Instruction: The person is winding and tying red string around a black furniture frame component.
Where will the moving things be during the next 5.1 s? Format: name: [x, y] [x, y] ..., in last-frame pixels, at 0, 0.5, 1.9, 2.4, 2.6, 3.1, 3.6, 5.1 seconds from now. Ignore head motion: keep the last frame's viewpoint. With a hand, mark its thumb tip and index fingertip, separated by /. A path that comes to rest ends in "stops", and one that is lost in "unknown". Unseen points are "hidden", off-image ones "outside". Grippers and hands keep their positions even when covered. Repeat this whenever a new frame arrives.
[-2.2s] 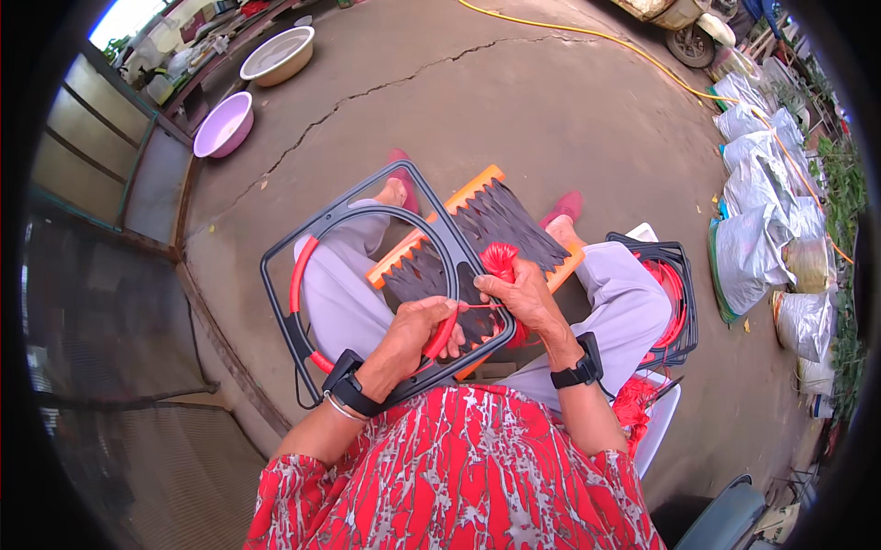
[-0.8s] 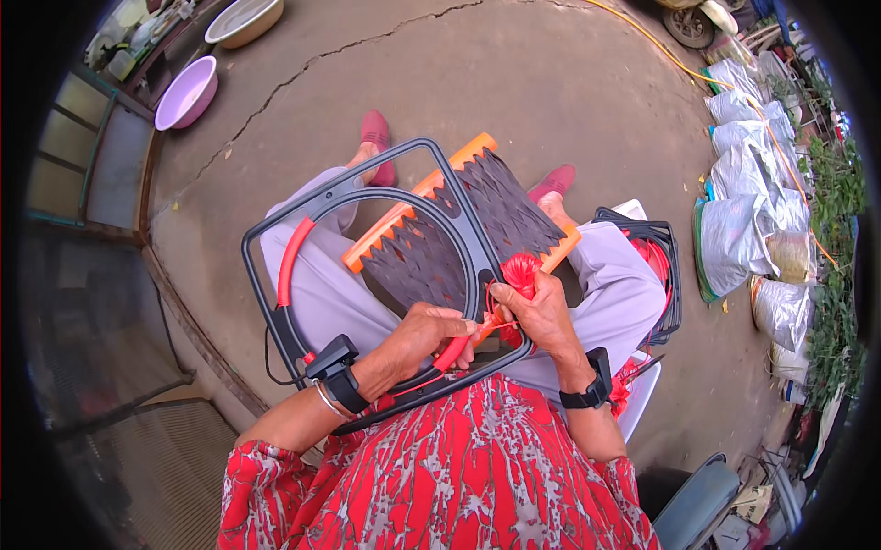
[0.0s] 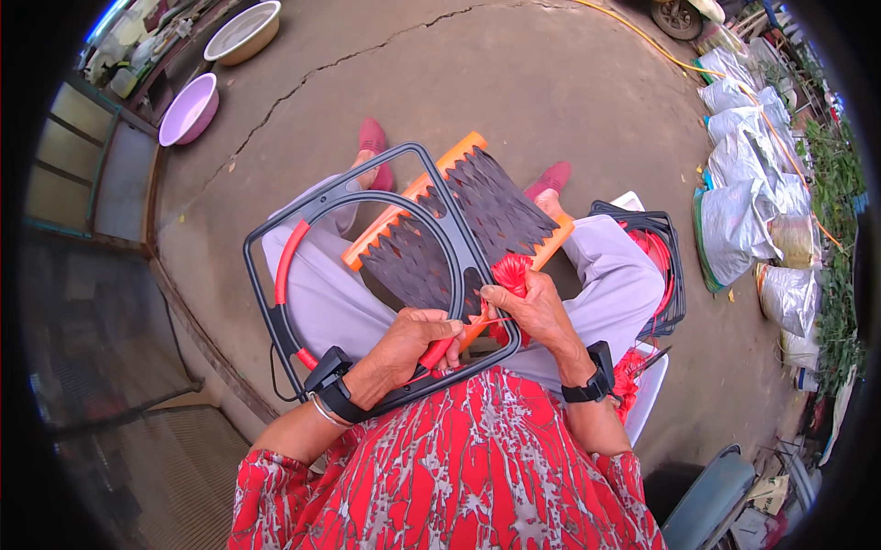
bundle of red string: [509, 290] [543, 304] [461, 298] [443, 272] [467, 297] [703, 330] [601, 303] [467, 281]
left hand: [458, 320]/[460, 335] [452, 292]/[456, 304] [468, 309]/[458, 314] [483, 305]/[479, 314] [476, 304]/[476, 317] [454, 289]/[457, 293] [453, 297]/[461, 306] [454, 299]/[451, 314]
right hand: [489, 288]/[497, 295] [536, 277]/[540, 275] [452, 281]/[461, 261] [429, 273]/[433, 257] [482, 257]/[474, 248] [711, 312]/[705, 303] [598, 274]/[597, 273] [473, 295]/[474, 275]

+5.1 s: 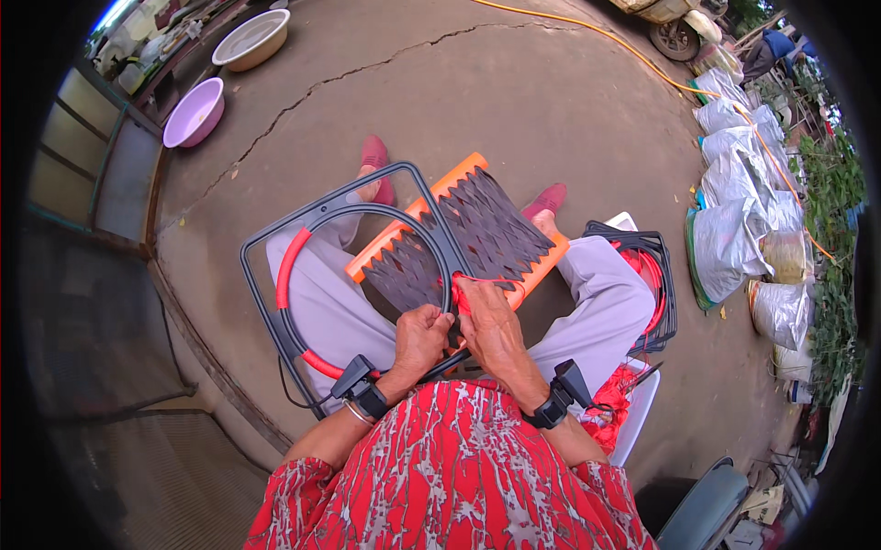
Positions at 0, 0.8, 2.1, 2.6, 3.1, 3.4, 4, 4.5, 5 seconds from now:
black square frame with red-wrapped ring: [365, 289] [384, 300] [385, 301] [387, 299] stops
bundle of red string: [465, 300] [464, 311] [433, 288] [433, 295] [441, 289] [494, 245] [702, 359] [676, 353] [565, 361]
left hand: [451, 317]/[448, 331] [471, 336]/[458, 342] [468, 339]/[460, 341] [466, 338]/[462, 351] [468, 340]/[456, 340] [466, 341]/[451, 335] [461, 336]/[455, 323] [459, 325]/[461, 338] [467, 333]/[463, 349]
right hand: [470, 313]/[472, 295] [454, 290]/[457, 266] [430, 287]/[437, 274] [428, 291]/[441, 276] [444, 272]/[451, 257] [505, 208]/[511, 202] [725, 314]/[717, 316] [673, 319]/[674, 324] [549, 353]/[546, 328]

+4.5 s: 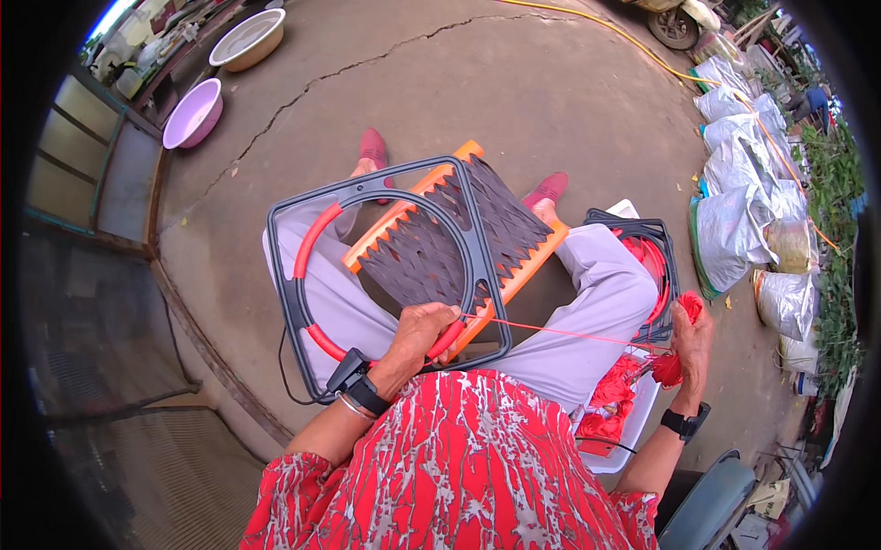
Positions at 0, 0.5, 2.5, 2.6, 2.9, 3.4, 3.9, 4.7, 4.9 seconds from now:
black square frame with red-wrapped ring: [385, 279] [384, 280] [374, 283] [381, 278] [376, 284] [373, 280] [369, 280] [378, 277] [362, 283]
bundle of red string: [679, 338] [563, 346] [482, 314] stops
left hand: [454, 311]/[458, 324] [463, 319]/[460, 336] [467, 312]/[462, 321] [468, 312]/[463, 320] [459, 315]/[455, 326] [459, 315]/[456, 330] [454, 315]/[452, 334] [460, 316]/[456, 335] [447, 318]/[444, 338]
right hand: [675, 303]/[676, 309] [546, 338]/[543, 313] unknown

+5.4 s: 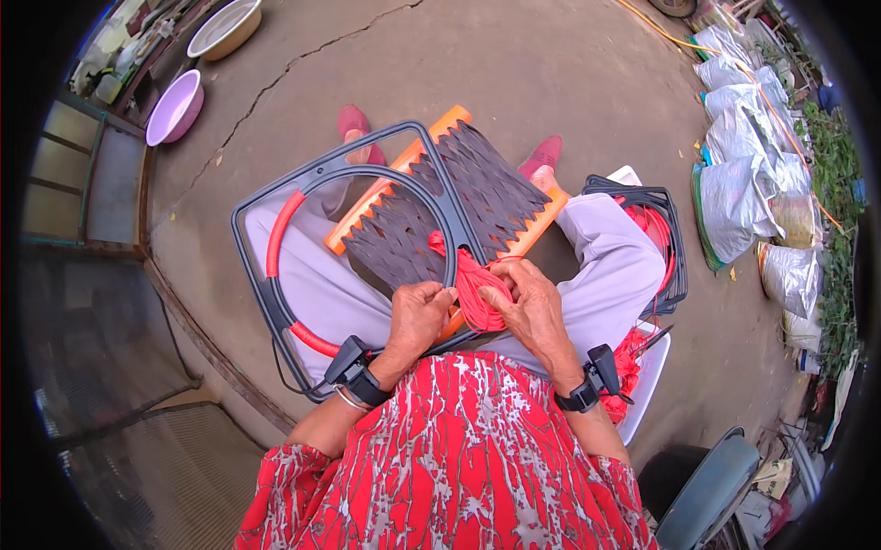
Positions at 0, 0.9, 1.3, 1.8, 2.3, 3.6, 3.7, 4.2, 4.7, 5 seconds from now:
bundle of red string: [476, 287] [459, 267] [460, 269] [412, 246] [702, 357] [483, 295] [474, 280] [457, 278] [411, 254] [403, 251]
left hand: [453, 291]/[447, 314] [463, 295]/[453, 301] [463, 294]/[449, 300] [463, 294]/[456, 302] [443, 274]/[444, 285] [456, 283]/[458, 301] [456, 283]/[457, 299] [460, 291]/[450, 304] stops
right hand: [488, 290]/[501, 275] [446, 260]/[449, 224] [443, 252]/[444, 227] [399, 242]/[408, 226] [741, 307]/[727, 297] [489, 299]/[489, 272] [477, 282]/[476, 258] [444, 257]/[445, 237] [407, 258]/[413, 235] [406, 258]/[413, 230]

